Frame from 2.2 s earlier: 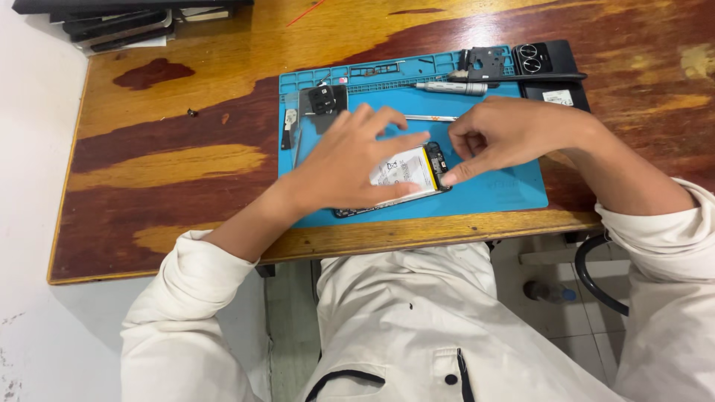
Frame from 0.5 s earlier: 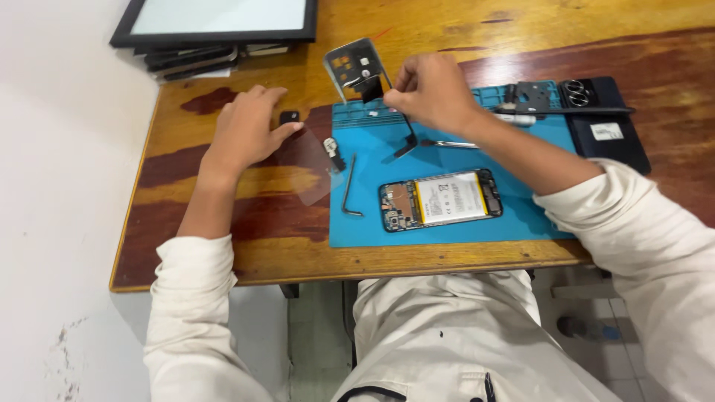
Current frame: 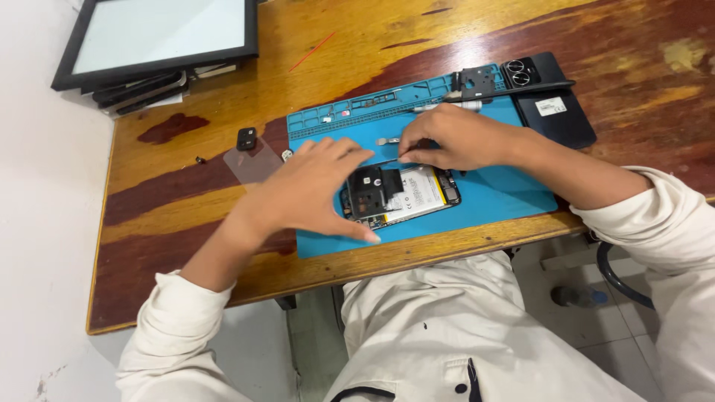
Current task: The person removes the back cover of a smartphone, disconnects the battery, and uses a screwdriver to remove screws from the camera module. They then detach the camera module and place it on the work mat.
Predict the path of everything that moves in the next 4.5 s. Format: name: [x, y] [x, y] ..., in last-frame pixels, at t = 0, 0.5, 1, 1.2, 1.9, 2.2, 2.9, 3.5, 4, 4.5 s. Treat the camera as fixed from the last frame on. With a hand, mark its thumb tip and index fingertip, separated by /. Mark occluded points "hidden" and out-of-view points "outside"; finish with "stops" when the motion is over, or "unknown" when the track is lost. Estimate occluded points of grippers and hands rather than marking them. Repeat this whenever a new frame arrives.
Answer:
opened smartphone with white battery: [402, 194] [402, 194] [402, 194] [402, 194] [402, 194] [402, 194] [402, 194] [434, 189] [429, 180] [433, 177]
black phone inner frame: [374, 190] [371, 192] [377, 191] [380, 191] [386, 189] [388, 189] [398, 193] hidden hidden hidden
left hand: [371, 240]/[369, 155] [384, 226]/[370, 167] [394, 227]/[384, 164] [396, 224]/[386, 161] [396, 227]/[385, 163] [391, 235]/[384, 166] [401, 246]/[394, 166] [465, 222]/[482, 162] [464, 211]/[481, 166] [464, 191]/[480, 164]
right hand: [401, 164]/[400, 157] [450, 168]/[437, 148] [470, 187]/[443, 140] [472, 187]/[444, 143] [473, 177]/[445, 143] [480, 188]/[445, 140] [482, 176]/[454, 145] [492, 193]/[470, 145] [489, 157]/[471, 130] [473, 145]/[475, 139]

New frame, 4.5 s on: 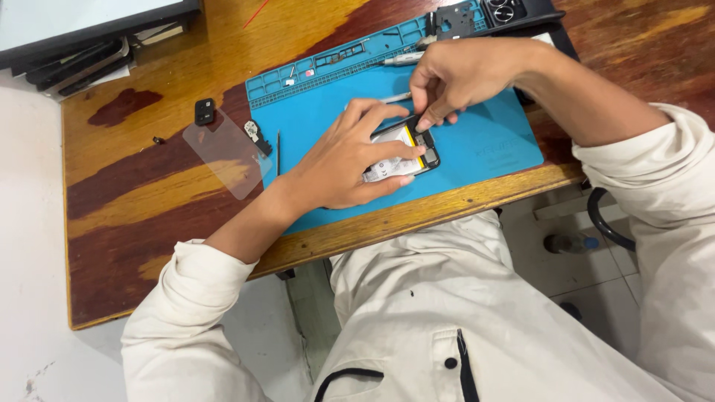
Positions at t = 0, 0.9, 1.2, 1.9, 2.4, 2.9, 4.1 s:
opened smartphone with white battery: [391, 159] [388, 156] [389, 153] [390, 149] [393, 146] [397, 144] [389, 114]
black phone inner frame: hidden [349, 182] [354, 168] [356, 162] [370, 150] [368, 157] [353, 128]
left hand: [405, 183]/[420, 155] [384, 141]/[385, 104] [346, 207]/[330, 130] [348, 208]/[338, 150] [352, 187]/[360, 136] [351, 192]/[384, 119] [372, 78]/[367, 101]
right hand: [418, 132]/[422, 124] [451, 167]/[445, 118] [457, 162]/[452, 115] [458, 155]/[452, 110] [454, 152]/[452, 103] [451, 155]/[394, 114] [383, 64]/[400, 88]

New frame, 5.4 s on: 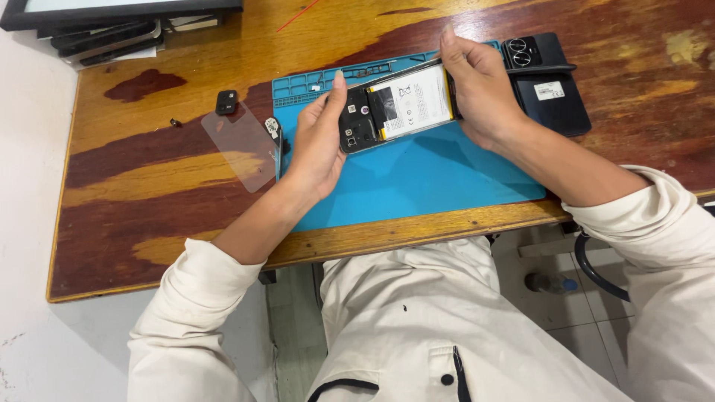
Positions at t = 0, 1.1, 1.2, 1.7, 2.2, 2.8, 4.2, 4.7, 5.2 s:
opened smartphone with white battery: [397, 106] [390, 69] [389, 67] [377, 52] [387, 51] [383, 53] [378, 161] [392, 158] [392, 158]
black phone inner frame: [361, 116] [343, 79] [342, 78] [332, 62] [342, 62] [336, 62] [340, 164] [354, 166] [354, 166]
silver precision screwdriver: [443, 90] [443, 90] [443, 90] [443, 90] [443, 90] [443, 90] [443, 90] [429, 79] [448, 0]
left hand: [335, 81]/[366, 94] [307, 64]/[351, 71] [306, 62]/[349, 71] [304, 54]/[337, 56] [316, 60]/[343, 53] [356, 80]/[343, 48] [330, 198]/[326, 143] [320, 141]/[299, 110] [262, 109]/[253, 92]
right hand: [444, 24]/[424, 66] [466, 17]/[426, 50] [466, 15]/[426, 52] [440, 33]/[419, 56] [468, 13]/[429, 46] [462, 19]/[428, 53] [424, 126]/[448, 149] [433, 88]/[435, 68] [460, 8]/[471, 5]

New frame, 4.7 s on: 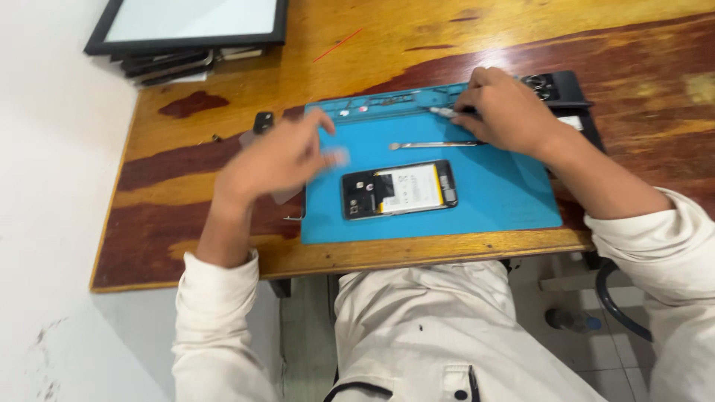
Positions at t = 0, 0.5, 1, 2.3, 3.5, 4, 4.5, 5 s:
opened smartphone with white battery: [399, 190] [399, 190] [399, 190] [399, 190] [399, 190] [399, 190] [399, 190] [413, 169]
transparent back cover: [248, 141] [248, 141] [289, 149] [311, 129] [299, 110] stops
black square camera lens cover: [264, 122] [268, 115] [272, 108] [260, 113] stops
black phone inner frame: [363, 193] [363, 193] [363, 193] [363, 193] [363, 193] [363, 193] [363, 193] [382, 179]
silver precision screwdriver: [448, 114] [468, 47] [465, 64] [456, 81] [460, 77] [483, 124] [504, 131] [505, 138]
thin bent frame edge strip: [294, 218] [294, 218] [294, 218] [294, 218] [314, 186] [437, 147] [446, 170] [453, 178]
left hand: [344, 165]/[327, 136] [295, 134]/[288, 118] [297, 132]/[259, 95] [303, 171]/[287, 169] [300, 179]/[303, 172] [413, 152]/[411, 145] [415, 179]/[434, 126] [413, 193]/[417, 140]
right hand: [452, 122]/[455, 104] [478, 54]/[488, 51] [483, 73]/[487, 66] [470, 86]/[470, 77] [476, 81]/[473, 74] [457, 152]/[444, 108] [491, 157]/[482, 146] [498, 161]/[484, 152]

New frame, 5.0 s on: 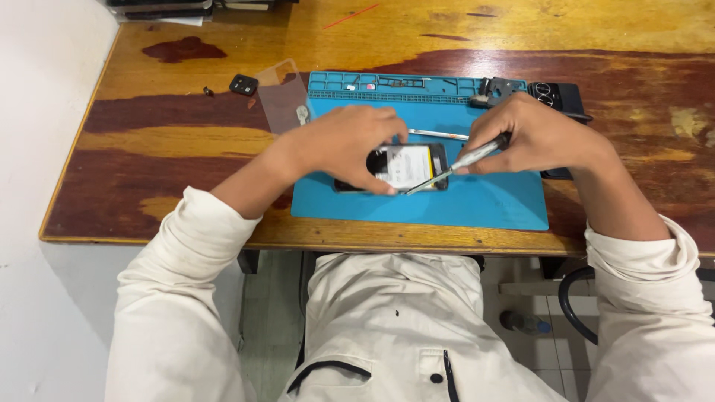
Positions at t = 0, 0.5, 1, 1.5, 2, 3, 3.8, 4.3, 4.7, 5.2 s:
transparent back cover: [284, 96] [284, 96] [284, 96] [284, 96] [284, 96] [284, 96] [284, 96] [299, 105] [290, 138] [285, 138]
black square camera lens cover: [244, 85] [244, 85] [244, 85] [244, 85] [244, 85] [244, 85] [249, 81] [253, 79] [261, 92] [271, 110]
silver precision screwdriver: [479, 153] [452, 174] [447, 173] [444, 177] [439, 176] [446, 151] [454, 128] [458, 128] stops
thin bent frame edge strip: [427, 183] [403, 183] [399, 182] [397, 183] [402, 183] [395, 181] hidden hidden hidden hidden
left hand: [388, 192]/[399, 142] [373, 180]/[386, 134] [375, 177]/[389, 135] [375, 177]/[389, 135] [381, 195]/[388, 139] [381, 178]/[390, 135] [299, 77]/[294, 20] [272, 79]/[254, 48] [331, 104]/[313, 94] [313, 155]/[323, 115]
right hand: [470, 174]/[459, 163] [454, 187]/[451, 172] [452, 184]/[446, 172] [449, 188]/[443, 175] [438, 191]/[439, 176] [443, 189]/[449, 162] [442, 147]/[461, 130] [445, 148]/[462, 128] [441, 152]/[461, 133] [442, 154]/[461, 134]

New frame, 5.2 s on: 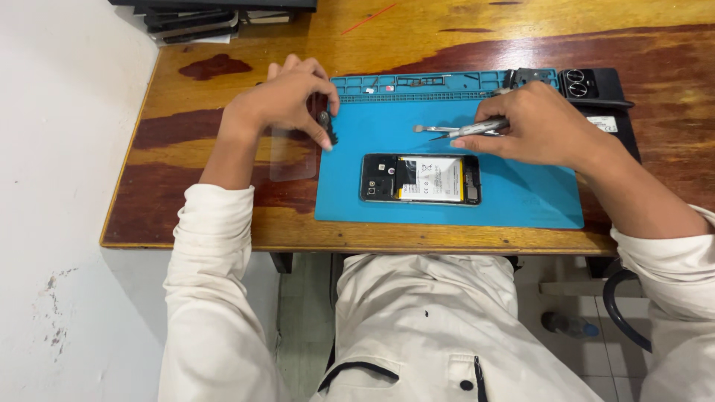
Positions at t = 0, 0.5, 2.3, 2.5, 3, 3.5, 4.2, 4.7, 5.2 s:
black square camera lens cover: [290, 119] [299, 136] [299, 136] [299, 136] [299, 136] [299, 136] [299, 136] [299, 136] hidden
silver precision screwdriver: [480, 127] [474, 128] hidden [466, 90] [492, 86] [474, 98] [439, 115] [425, 113] [421, 121]
small black and silver module: [327, 126] [380, 140] [388, 137] [388, 137] [392, 143] [432, 114] [401, 108] [395, 106] [383, 89]
left hand: [333, 159]/[341, 119] [401, 147]/[395, 137] [409, 102]/[398, 72] [377, 162]/[392, 124] [395, 142]/[393, 127] [436, 112]/[441, 94] [414, 108]/[416, 104] [413, 93]/[416, 100] [401, 73]/[402, 88]
right hand: [464, 151]/[485, 129] [458, 149]/[480, 128] [477, 28]/outside [456, 106]/[485, 81] [460, 109]/[498, 96] [440, 106]/[443, 105] [431, 117]/[442, 101] [413, 120]/[429, 106] [410, 128]/[422, 119]

